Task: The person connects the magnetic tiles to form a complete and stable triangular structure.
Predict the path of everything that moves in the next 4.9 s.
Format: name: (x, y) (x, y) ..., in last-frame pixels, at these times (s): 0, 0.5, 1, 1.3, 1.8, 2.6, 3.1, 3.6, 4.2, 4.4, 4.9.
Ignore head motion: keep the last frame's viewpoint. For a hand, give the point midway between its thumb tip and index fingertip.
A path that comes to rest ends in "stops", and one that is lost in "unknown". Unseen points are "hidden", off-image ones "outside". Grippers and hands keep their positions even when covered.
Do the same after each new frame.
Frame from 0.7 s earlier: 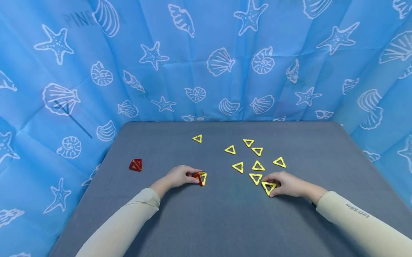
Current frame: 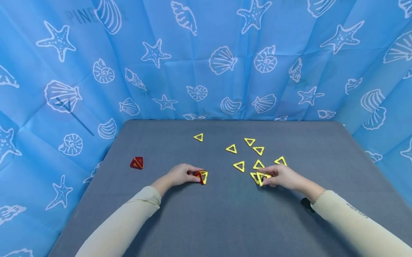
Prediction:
yellow triangular magnetic tile: (263, 178) (253, 170) (238, 170) (228, 173) (220, 179) (212, 176) (208, 174) (205, 174) (205, 175) (205, 175) hidden
right hand: (264, 177) (255, 168) (240, 169) (231, 172) (223, 177) (215, 174) (212, 175) (208, 175) (208, 176) (209, 176) (211, 178)

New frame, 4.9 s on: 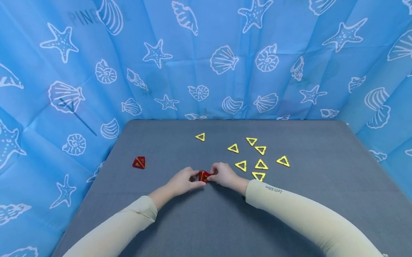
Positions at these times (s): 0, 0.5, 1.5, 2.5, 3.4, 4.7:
red and yellow magnetic tile pyramid: (204, 176) (204, 176) (205, 176) (204, 179) (203, 175) (164, 161)
left hand: (206, 177) (208, 181) (205, 178) (205, 180) (203, 178) (165, 163)
right hand: (213, 178) (211, 177) (214, 179) (211, 177) (210, 178) (173, 163)

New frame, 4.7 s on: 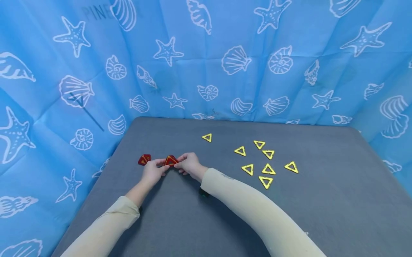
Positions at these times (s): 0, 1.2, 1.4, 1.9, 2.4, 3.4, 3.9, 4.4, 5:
red and yellow magnetic tile pyramid: (171, 161) (162, 161) stops
left hand: (171, 163) (159, 167) (159, 168) (155, 168) (167, 165) (205, 174) (220, 176) (232, 174) (249, 171)
right hand: (179, 164) (170, 166) (170, 165) (179, 165) (205, 166) (249, 162) (257, 171) (257, 170) (267, 178)

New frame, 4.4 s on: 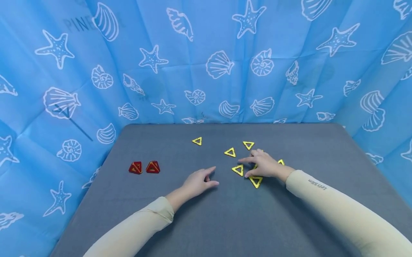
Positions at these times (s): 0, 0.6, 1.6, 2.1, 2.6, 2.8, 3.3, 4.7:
yellow triangular magnetic tile: (239, 170) (239, 170) (237, 170) (225, 175) (211, 181) (209, 183) (208, 187) (215, 186)
yellow triangular magnetic tile: (256, 181) (256, 181) (257, 182) (257, 184) (245, 176) (239, 175) (232, 176) (221, 181)
left hand: (221, 175) (238, 172) (246, 171) (233, 177) (219, 184) (217, 185) stops
right hand: (246, 170) (255, 177) (259, 185) (258, 185) (247, 173) (242, 173) (236, 174) (225, 179)

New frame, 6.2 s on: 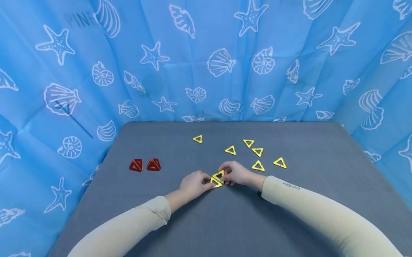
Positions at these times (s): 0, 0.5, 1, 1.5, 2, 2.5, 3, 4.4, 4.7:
right hand: (223, 175) (219, 169) (223, 175) (225, 174) (248, 173) (262, 166) stops

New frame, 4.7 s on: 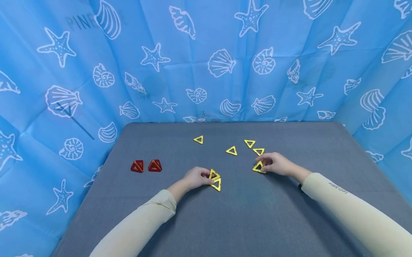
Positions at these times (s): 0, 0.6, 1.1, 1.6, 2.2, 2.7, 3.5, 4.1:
yellow triangular magnetic tile: (259, 168) (252, 172) (247, 172) (240, 174) (230, 177) (227, 178) (223, 172) (221, 172)
right hand: (262, 166) (257, 169) (251, 171) (243, 173) (234, 176) (230, 179) (227, 173) (225, 173)

